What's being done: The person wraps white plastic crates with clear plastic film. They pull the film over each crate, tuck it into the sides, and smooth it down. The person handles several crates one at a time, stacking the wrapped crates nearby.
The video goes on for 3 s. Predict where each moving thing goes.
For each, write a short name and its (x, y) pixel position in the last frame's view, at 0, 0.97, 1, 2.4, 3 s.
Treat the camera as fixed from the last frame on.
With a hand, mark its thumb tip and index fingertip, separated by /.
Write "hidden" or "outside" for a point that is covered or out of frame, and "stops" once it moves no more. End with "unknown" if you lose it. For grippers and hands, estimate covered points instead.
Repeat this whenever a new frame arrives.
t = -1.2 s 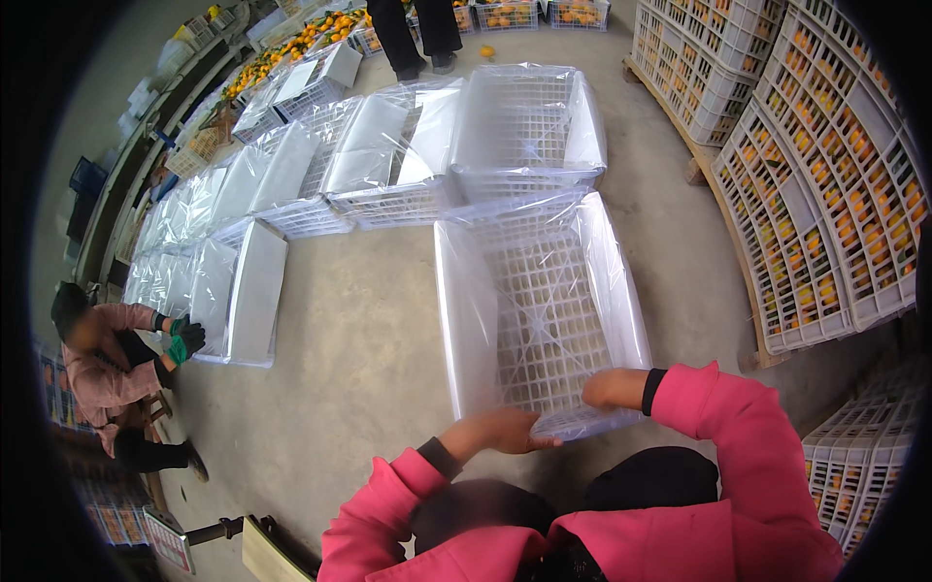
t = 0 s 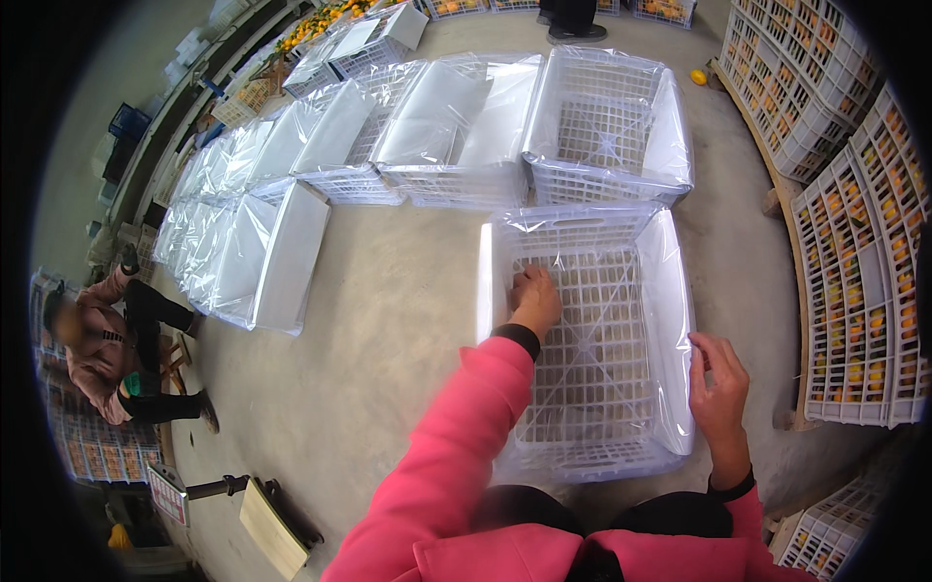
white plastic crate lined with clear film: (585, 343) (329, 351) (326, 348) (322, 273) (322, 273)
white plastic crate lined with clear film: (607, 128) (607, 128) (607, 128) (636, 231) (504, 323)
left hand: (546, 295)/(536, 285) (382, 418)/(410, 418) (380, 410)/(406, 410) (500, 422)/(512, 421) (458, 422)/(485, 426)
right hand: (694, 353)/(693, 337) (456, 389)/(473, 365) (461, 394)/(473, 369) (667, 349)/(666, 345) (542, 452)/(542, 450)

